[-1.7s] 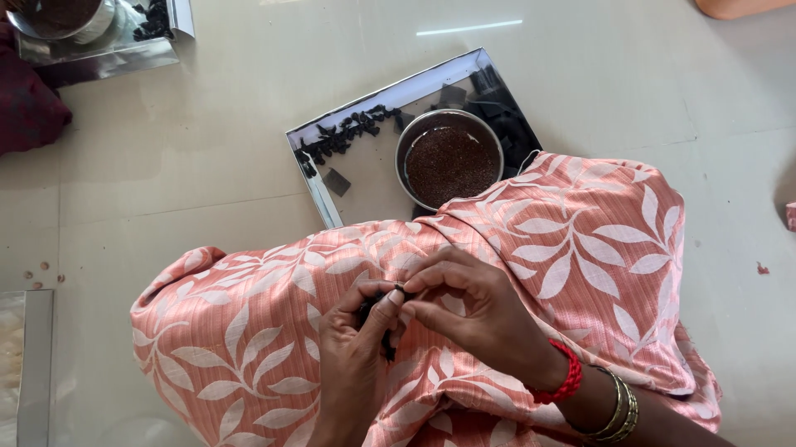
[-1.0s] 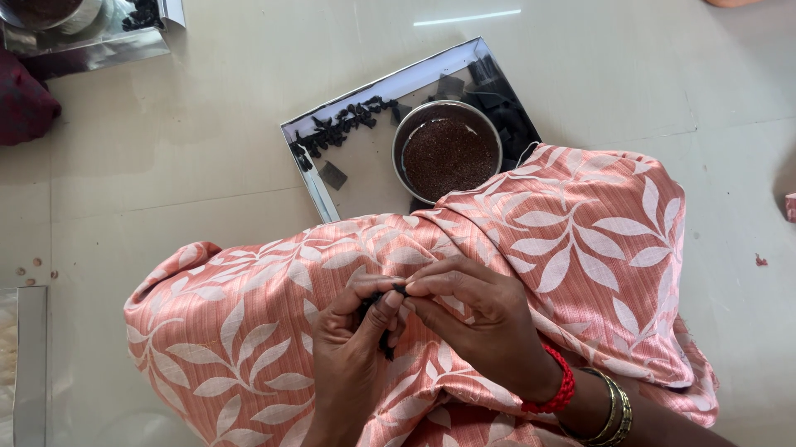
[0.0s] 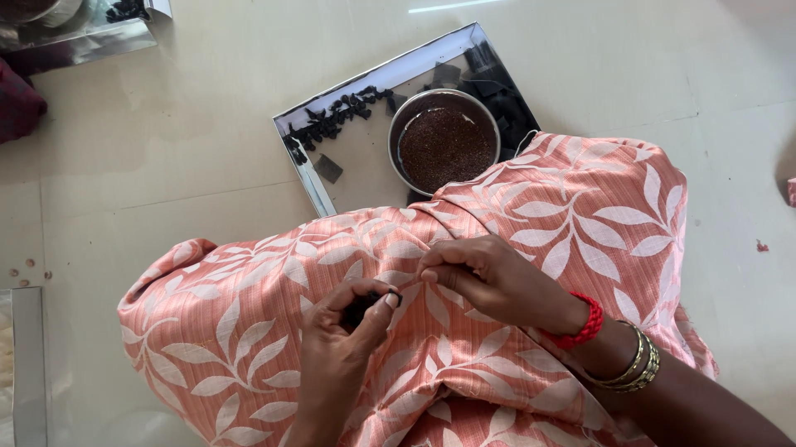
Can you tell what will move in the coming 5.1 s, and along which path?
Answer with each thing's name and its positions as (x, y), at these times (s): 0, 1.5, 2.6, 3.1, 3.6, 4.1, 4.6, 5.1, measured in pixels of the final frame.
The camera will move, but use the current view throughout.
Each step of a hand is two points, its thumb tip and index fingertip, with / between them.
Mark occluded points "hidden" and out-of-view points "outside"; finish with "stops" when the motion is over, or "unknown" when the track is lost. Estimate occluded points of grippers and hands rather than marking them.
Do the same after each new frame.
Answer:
black fabric bud garland: (362, 312) (379, 303) (394, 331) (390, 330) (382, 336) (389, 330) (392, 333) (386, 337)
left hand: (391, 300)/(395, 298) (403, 290)/(405, 280) (408, 301)/(415, 300) (406, 293)/(409, 284) (386, 296)/(398, 288) (410, 302)/(422, 293) (410, 306)/(418, 296) (386, 299)/(402, 281)
right hand: (430, 281)/(424, 274) (429, 355)/(418, 356) (450, 264)/(436, 257) (422, 284)/(402, 268) (473, 259)/(452, 260) (442, 320)/(405, 270) (429, 287)/(406, 264) (427, 322)/(387, 310)

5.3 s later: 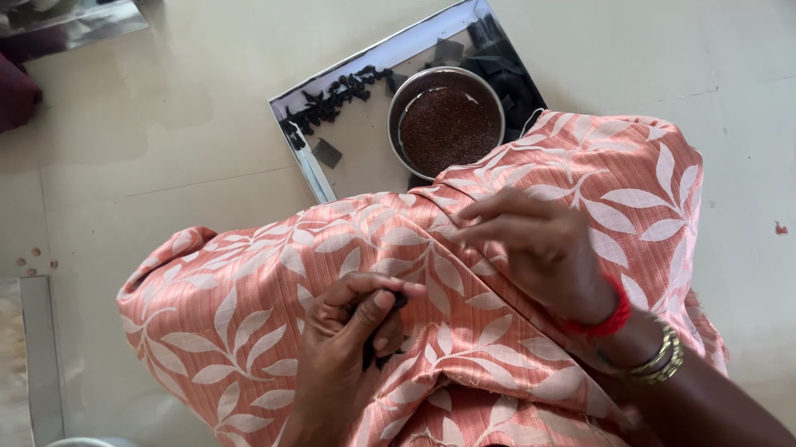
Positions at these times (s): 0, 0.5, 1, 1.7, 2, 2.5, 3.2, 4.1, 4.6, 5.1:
black fabric bud garland: (376, 332) (386, 316) (378, 319) (370, 332) (367, 308) (374, 296) (348, 298) (354, 301) (357, 300) (382, 317)
small black fabric bud: hidden hidden hidden hidden hidden hidden (328, 131) (376, 265) (389, 283) (418, 285)
left hand: (381, 295)/(391, 288) (413, 294)/(425, 287) (402, 289)/(405, 278) (376, 302)/(383, 294) (407, 303)/(401, 297) (405, 285)/(407, 287) (357, 253)/(365, 253) (375, 277)/(383, 271) (383, 287)/(390, 283) (398, 289)/(408, 284)
right hand: (477, 235)/(464, 237) (447, 290)/(412, 260) (419, 287)/(381, 264) (497, 239)/(485, 237) (572, 232)/(567, 239) (369, 133)/(358, 127) (331, 130)/(331, 128) (403, 292)/(393, 272) (418, 271)/(411, 269) (414, 283)/(413, 281)

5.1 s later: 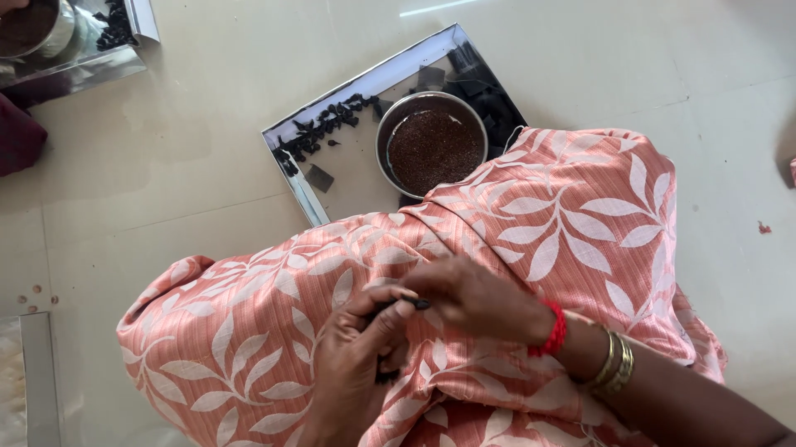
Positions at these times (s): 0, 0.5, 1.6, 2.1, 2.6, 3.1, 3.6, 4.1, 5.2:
black fabric bud garland: (384, 337) (375, 316) (395, 343) (394, 330) (392, 343) (383, 338) (383, 338) (388, 343) (380, 340)
small black fabric bud: (418, 303) (396, 289) (421, 313) hidden hidden hidden hidden hidden hidden
left hand: (399, 308)/(408, 303) (387, 293)/(395, 289) (409, 316)/(416, 314) (409, 305)/(414, 297) (380, 294)/(397, 281) (389, 305)/(400, 299) (402, 309)/(405, 304) (390, 309)/(402, 297) (402, 315)/(401, 310)
right hand: (415, 302)/(414, 299) (461, 299)/(452, 301) (435, 270)/(423, 263) (431, 270)/(414, 245) (425, 324)/(386, 325) (546, 210)/(521, 197) (452, 264)/(430, 225) (428, 332)/(388, 321) (420, 283)/(398, 235)

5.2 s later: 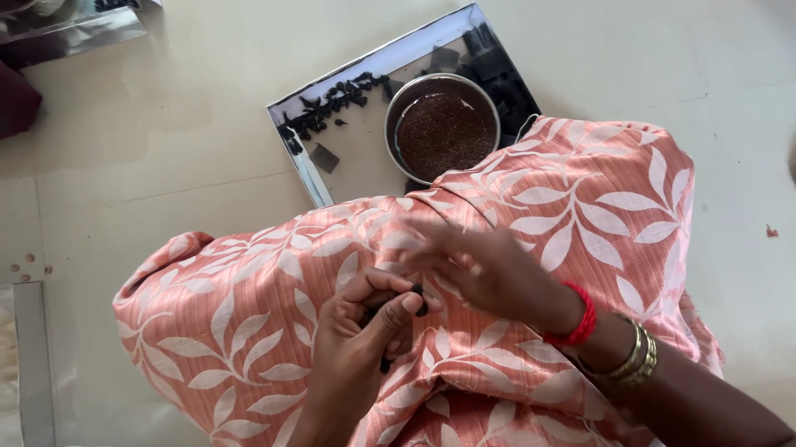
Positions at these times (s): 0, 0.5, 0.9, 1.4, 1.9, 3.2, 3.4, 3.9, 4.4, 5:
black fabric bud garland: (384, 324) (380, 329) (349, 301) (368, 297) (332, 295) (395, 328) (398, 331) (395, 335) (393, 326) (401, 312)
small black fabric bud: (340, 122) (340, 122) (340, 122) (340, 122) (314, 141) (425, 292) (431, 299) (439, 313) (441, 304) (443, 293)
left hand: (408, 300)/(407, 294) (382, 294)/(392, 283) (381, 286)/(378, 287) (395, 287)/(397, 286) (332, 248)/(340, 247) (417, 304)/(422, 294) (423, 311)/(426, 302) (423, 312)/(429, 304) (429, 314)/(426, 312) (432, 300)/(438, 292)
right hand: (427, 267)/(407, 217) (462, 280)/(436, 279) (594, 212)/(584, 216) (343, 124)/(339, 123) (320, 135)/(316, 136) (442, 316)/(436, 303) (447, 316)/(438, 303) (459, 325)/(439, 304) (468, 288)/(459, 287) (451, 333)/(438, 326)

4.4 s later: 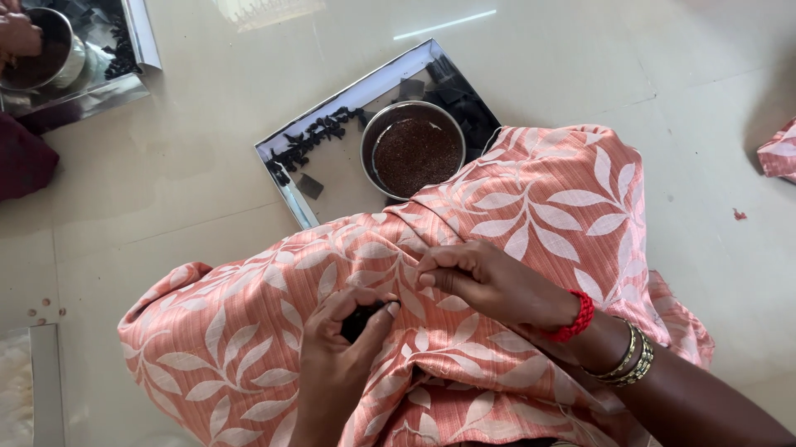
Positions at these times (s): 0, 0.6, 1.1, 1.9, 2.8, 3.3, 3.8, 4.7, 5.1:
black fabric bud garland: (359, 322) (365, 307) (355, 311) (372, 313) (358, 301) (387, 327) (369, 307) (372, 317) (381, 318)
small black fabric bud: (398, 296) (402, 288) (404, 293) (407, 300) (388, 280) (420, 312) (402, 294) hidden hidden
left hand: (392, 309)/(390, 308) (393, 295)/(398, 288) (385, 297)/(386, 294) (402, 305)/(399, 302) (379, 287)/(381, 278) (404, 311)/(411, 309) (394, 300)/(395, 293) (387, 299)/(391, 297) (394, 298)/(400, 292)
right hand: (426, 282)/(420, 283) (411, 324)/(401, 319) (435, 288)/(426, 297) (435, 265)/(421, 262) (437, 307)/(430, 320) (411, 300)/(413, 295) (438, 268)/(431, 267) (448, 278)/(444, 287) (408, 277)/(389, 260)

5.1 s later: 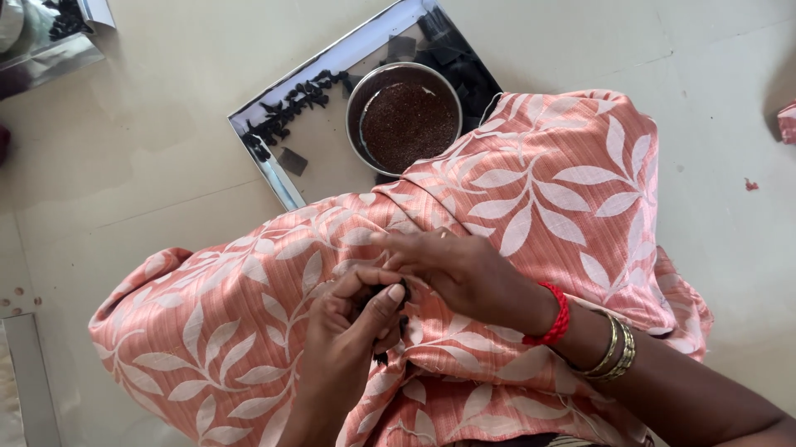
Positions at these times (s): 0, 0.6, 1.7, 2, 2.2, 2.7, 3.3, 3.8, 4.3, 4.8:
black fabric bud garland: (378, 314) (379, 322) (371, 315) (373, 326) (387, 330) (370, 324) (368, 322) (359, 315) (368, 328) (367, 324)
left hand: (392, 293)/(398, 285) (371, 297)/(379, 287) (390, 295)/(398, 285) (372, 289)/(380, 277) (369, 289)/(385, 267) (395, 311)/(401, 299) (383, 301)/(395, 297) (378, 293)/(387, 282) (376, 298)/(380, 284) (383, 308)/(388, 302)
right hand: (408, 269)/(385, 252) (429, 278)/(400, 282) (424, 251)/(403, 214) (410, 297)/(362, 276) (415, 310)/(372, 297) (441, 278)/(415, 282) (551, 173)/(530, 185) (476, 335)/(450, 338) (404, 301)/(356, 279) (431, 282)/(404, 279)

